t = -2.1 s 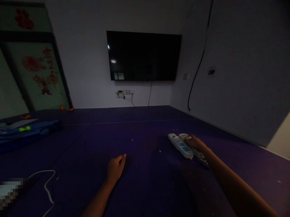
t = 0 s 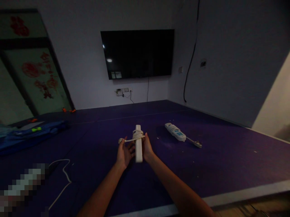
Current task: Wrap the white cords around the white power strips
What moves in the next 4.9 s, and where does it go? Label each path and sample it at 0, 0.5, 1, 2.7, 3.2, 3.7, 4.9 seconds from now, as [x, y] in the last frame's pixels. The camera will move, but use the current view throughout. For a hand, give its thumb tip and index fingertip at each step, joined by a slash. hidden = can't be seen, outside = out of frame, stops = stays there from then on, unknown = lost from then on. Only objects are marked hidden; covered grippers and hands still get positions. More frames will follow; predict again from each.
white power strip with red switch and white cord: [139, 143] [134, 146] [131, 146] [128, 142] stops
left hand: [124, 139]/[128, 137] [124, 140]/[131, 140] [122, 141]/[131, 141] [131, 144]/[129, 137] [132, 145]/[131, 136] [131, 145]/[130, 136] [132, 148]/[133, 142]
right hand: [145, 133]/[136, 137] [145, 134]/[139, 134] [139, 137]/[137, 134] [157, 130]/[155, 132] [153, 133]/[152, 139] [155, 133]/[153, 138] [139, 142]/[138, 145]

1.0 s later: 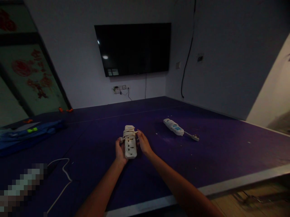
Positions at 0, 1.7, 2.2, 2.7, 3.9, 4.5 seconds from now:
left hand: [121, 137]/[130, 137] [130, 140]/[128, 133] [131, 141]/[129, 133] [130, 141]/[129, 133] [131, 144]/[132, 139] [134, 140]/[132, 140]
right hand: [138, 133]/[135, 130] [156, 125]/[154, 128] [152, 128]/[150, 135] [154, 129]/[152, 134] [137, 138]/[137, 141] [140, 135]/[140, 137]

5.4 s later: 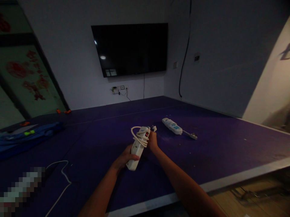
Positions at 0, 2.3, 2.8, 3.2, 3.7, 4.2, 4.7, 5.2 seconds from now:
white power strip with red switch and white cord: [139, 148] [123, 138] [122, 137] [138, 146] [149, 166] [150, 171] [147, 164] [134, 142]
left hand: [139, 157]/[141, 146] [129, 141]/[125, 140] [131, 142]/[124, 140] [142, 158]/[139, 144] [144, 184]/[151, 163] [143, 192]/[152, 174] [140, 178]/[147, 165] [138, 149]/[137, 144]
right hand: [144, 133]/[141, 135] [154, 125]/[152, 126] [148, 129]/[150, 122] unknown

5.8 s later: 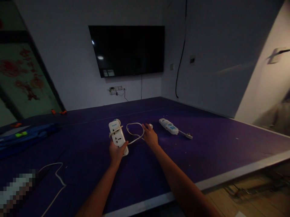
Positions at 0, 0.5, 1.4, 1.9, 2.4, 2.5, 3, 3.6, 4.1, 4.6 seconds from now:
white power strip with red switch and white cord: [118, 137] [126, 138] [137, 146] [126, 139] [140, 156] [143, 161] [124, 141] [113, 138] [118, 137] [107, 140]
left hand: [127, 142]/[120, 140] [131, 146]/[123, 139] [141, 159]/[138, 143] [134, 147]/[128, 140] [136, 171]/[142, 154] [138, 176]/[143, 159] [131, 146]/[126, 143] [120, 138]/[116, 139] [125, 142]/[119, 139] [113, 142]/[101, 137]
right hand: [145, 133]/[142, 126] [137, 136]/[133, 133] unknown

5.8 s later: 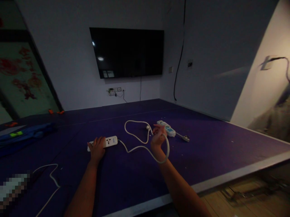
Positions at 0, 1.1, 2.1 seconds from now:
left hand: [100, 149]/[105, 138] [114, 135]/[114, 141] [134, 159]/[141, 159]
right hand: [163, 126]/[154, 127] [132, 176]/[115, 161] [151, 138]/[148, 136]

